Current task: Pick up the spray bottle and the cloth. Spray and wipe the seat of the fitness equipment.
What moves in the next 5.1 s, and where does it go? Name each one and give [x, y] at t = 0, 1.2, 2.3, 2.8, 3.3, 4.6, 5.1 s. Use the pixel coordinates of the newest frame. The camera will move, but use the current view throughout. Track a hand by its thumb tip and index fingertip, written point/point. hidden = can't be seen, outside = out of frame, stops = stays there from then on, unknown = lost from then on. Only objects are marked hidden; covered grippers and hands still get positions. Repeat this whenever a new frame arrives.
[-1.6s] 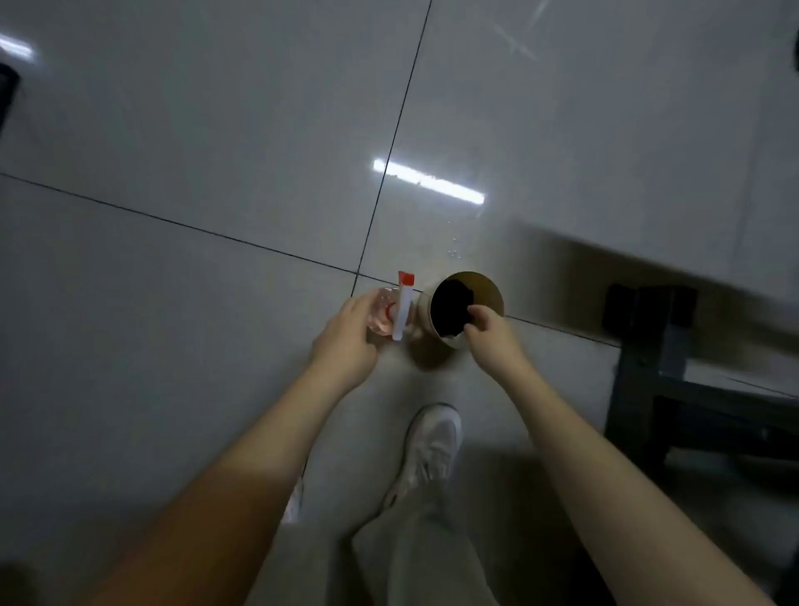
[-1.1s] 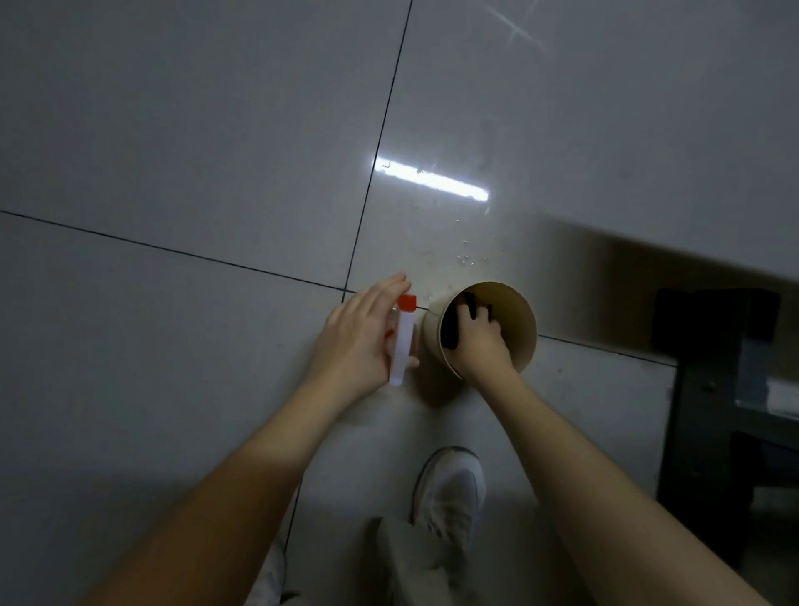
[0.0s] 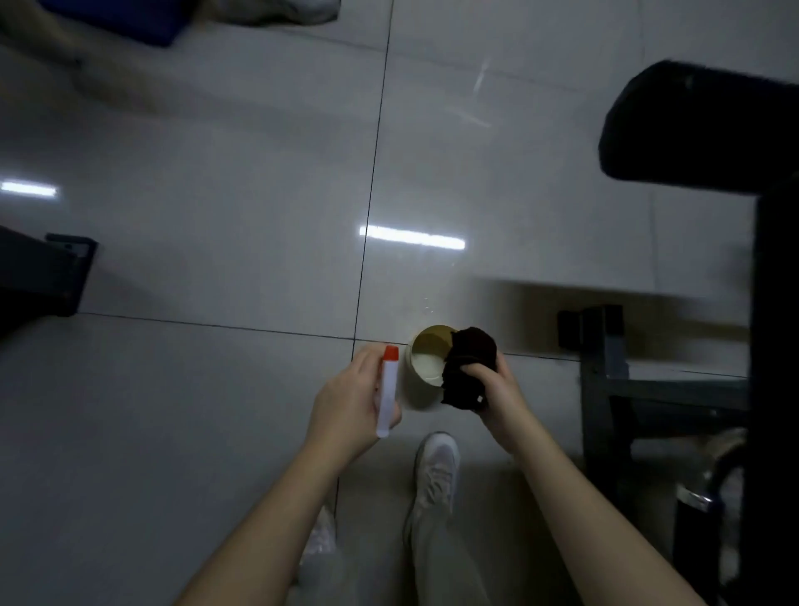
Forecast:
pink spray bottle with white and red nozzle: [386, 396] hidden outside outside outside outside outside
dark cloth: [468, 366] hidden outside outside outside outside outside

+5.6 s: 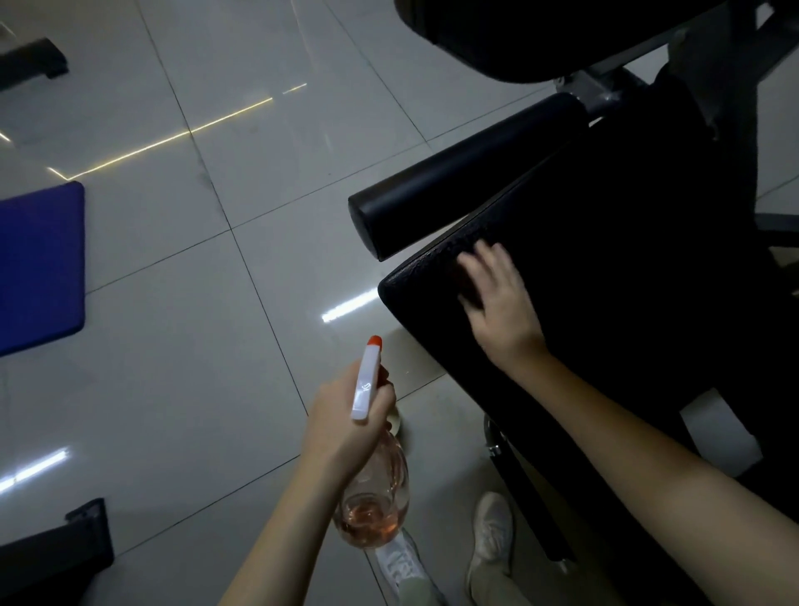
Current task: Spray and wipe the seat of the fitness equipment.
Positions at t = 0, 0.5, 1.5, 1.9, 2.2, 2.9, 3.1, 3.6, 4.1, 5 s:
pink spray bottle with white and red nozzle: [373, 462] [365, 468] [397, 448] [424, 455] [463, 437] [506, 342] [511, 323] [558, 292] [521, 286] [502, 297]
dark cloth: [472, 280] [444, 326] [490, 325] [498, 236] [472, 260] [549, 265] [550, 261] [563, 263] [545, 186] [531, 191]
left hand: [390, 383]/[388, 382] [382, 388]/[383, 391] [420, 374]/[416, 372] [438, 386]/[443, 381] [471, 360]/[475, 347] [530, 268]/[527, 283] [561, 221]/[523, 270] [613, 196]/[580, 248] [556, 225]/[522, 237] [507, 242]/[507, 241]
right hand: [464, 293]/[464, 247] [446, 342]/[425, 299] [487, 343]/[482, 303] [489, 239]/[504, 201] [471, 276]/[458, 238] [547, 301]/[547, 248] [544, 299]/[550, 246] [563, 298]/[557, 244] [537, 192]/[539, 167] [529, 204]/[526, 174]

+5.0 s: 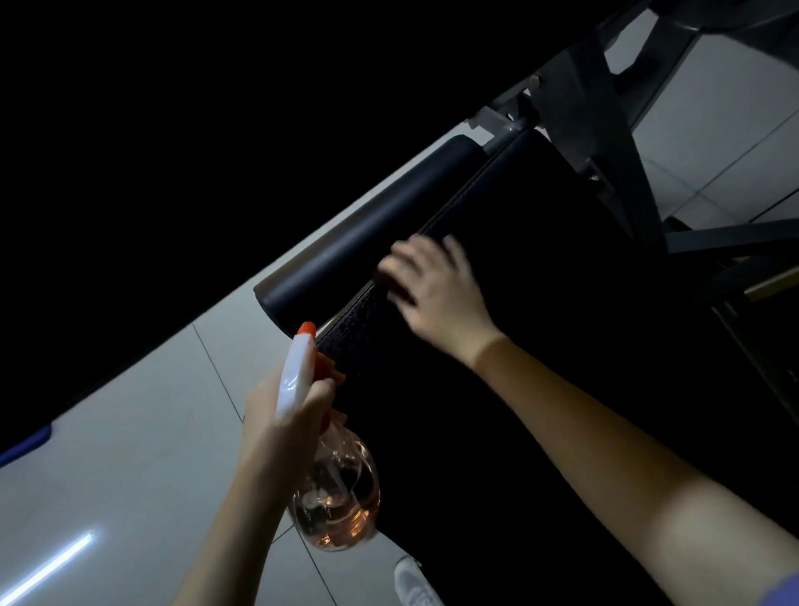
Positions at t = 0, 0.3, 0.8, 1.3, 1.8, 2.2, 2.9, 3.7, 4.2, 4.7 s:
pink spray bottle with white and red nozzle: [328, 452] [358, 431] [389, 404] [421, 358] [413, 378] [418, 372] [415, 369] [431, 337] stops
dark cloth: [397, 281] [389, 288] [456, 260] [520, 269] [538, 271] [492, 252] [463, 279] [530, 186] [490, 169] [586, 209]
left hand: [328, 385]/[339, 374] [361, 360]/[379, 337] [409, 336]/[408, 342] [467, 288]/[466, 276] [435, 313]/[436, 316] [435, 301]/[432, 310] [432, 294]/[421, 306] [439, 266]/[435, 274] [435, 263]/[433, 269] [440, 263]/[428, 274]
right hand: [397, 296]/[389, 263] [386, 301]/[378, 275] [446, 273]/[436, 246] [507, 277]/[492, 246] [524, 278]/[518, 248] [476, 257]/[480, 223] [461, 295]/[440, 258] [519, 193]/[526, 157] [485, 176]/[478, 140] [574, 209]/[590, 180]

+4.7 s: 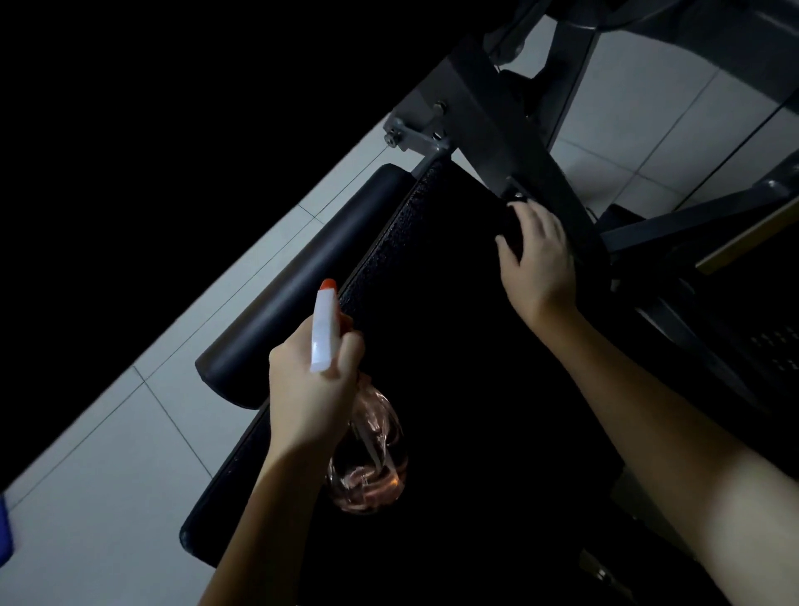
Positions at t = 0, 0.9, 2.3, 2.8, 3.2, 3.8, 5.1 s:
pink spray bottle with white and red nozzle: [360, 415] [371, 512] [332, 585] [330, 582] [320, 591] outside outside
dark cloth: [513, 231] [544, 264] [501, 253] [490, 299] [438, 384] [448, 378] [413, 457]
left hand: [357, 330]/[344, 348] [430, 383]/[396, 421] [344, 474]/[336, 502] [344, 481]/[342, 491] [328, 488]/[325, 478] [340, 589]/[345, 584] outside
right hand: [500, 234]/[511, 201] [529, 271]/[532, 235] [492, 256]/[502, 220] [479, 309]/[475, 274] [449, 404]/[419, 369] [442, 391]/[433, 349] [417, 473]/[394, 436]

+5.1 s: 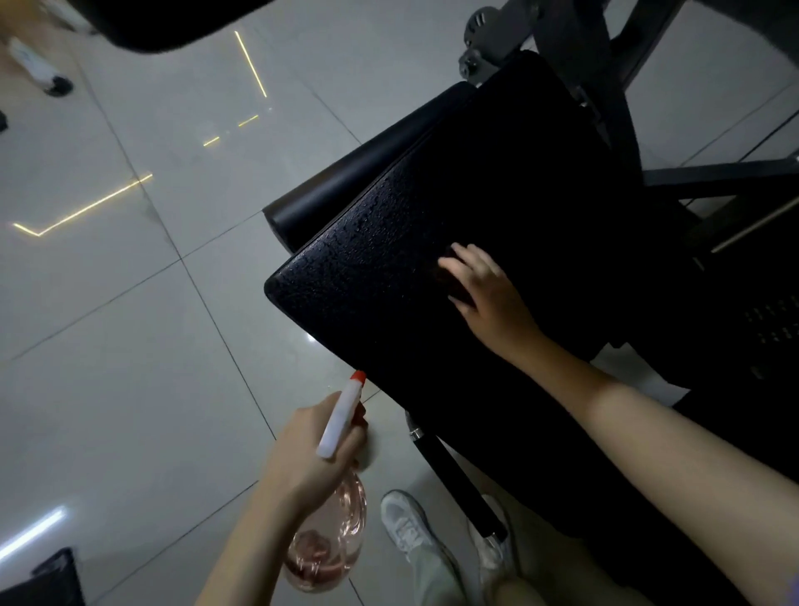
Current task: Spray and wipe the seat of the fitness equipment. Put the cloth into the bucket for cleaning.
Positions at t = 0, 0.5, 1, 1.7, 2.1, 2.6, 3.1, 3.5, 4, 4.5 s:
pink spray bottle with white and red nozzle: [331, 497] [309, 535] [290, 549] [244, 555] [242, 507] [266, 474] [276, 475] [254, 472] stops
dark cloth: [454, 280] [408, 335] [395, 360] [370, 418] [347, 455] [336, 438] [335, 432] [331, 431] [333, 424] hidden
left hand: [364, 418]/[360, 423] [345, 438]/[343, 437] [327, 453]/[327, 453] [291, 466]/[291, 471] [283, 471]/[273, 451] [286, 456]/[268, 451] [293, 468]/[274, 458] [281, 483]/[256, 457] [330, 427]/[326, 407] [340, 430]/[344, 429]
right hand: [455, 294]/[443, 259] [410, 357]/[385, 325] [400, 375]/[368, 347] [380, 432]/[363, 396] [335, 435]/[354, 432] [325, 430]/[332, 430] [325, 447]/[331, 428] [323, 446]/[327, 433] [331, 437]/[330, 436] [334, 420]/[335, 416]

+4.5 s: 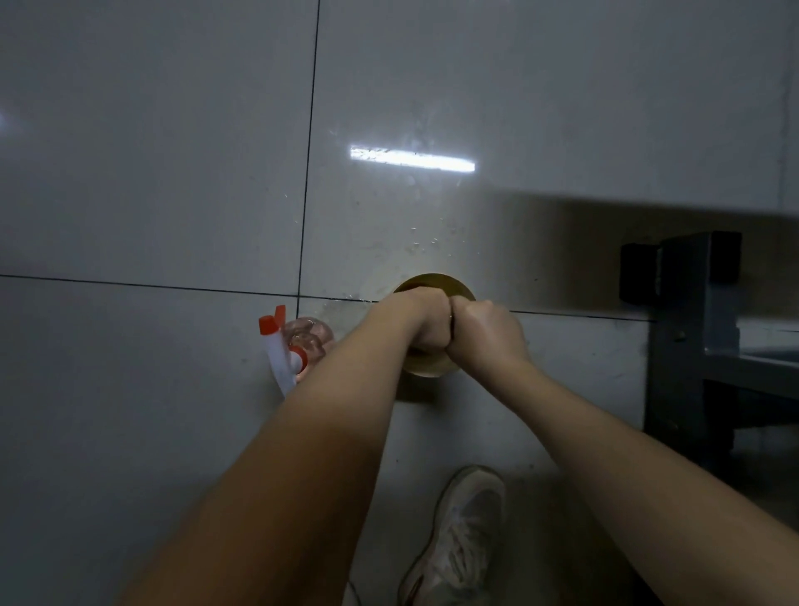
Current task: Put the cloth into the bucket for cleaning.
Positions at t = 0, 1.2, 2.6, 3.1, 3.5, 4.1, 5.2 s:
dark cloth: hidden hidden [491, 382] [467, 392] [455, 360] [444, 330] [459, 351]
left hand: [436, 336]/[437, 334] [438, 320]/[441, 321] [470, 364]/[510, 336] [447, 332]/[486, 320] [431, 312]/[436, 312] [426, 338]/[431, 334] [356, 398]/[350, 425]
right hand: [444, 314]/[445, 305] [435, 354]/[436, 355] [456, 379]/[477, 395] [423, 411]/[442, 408] [429, 350]/[434, 353] [443, 326]/[445, 324] [440, 355]/[460, 334]

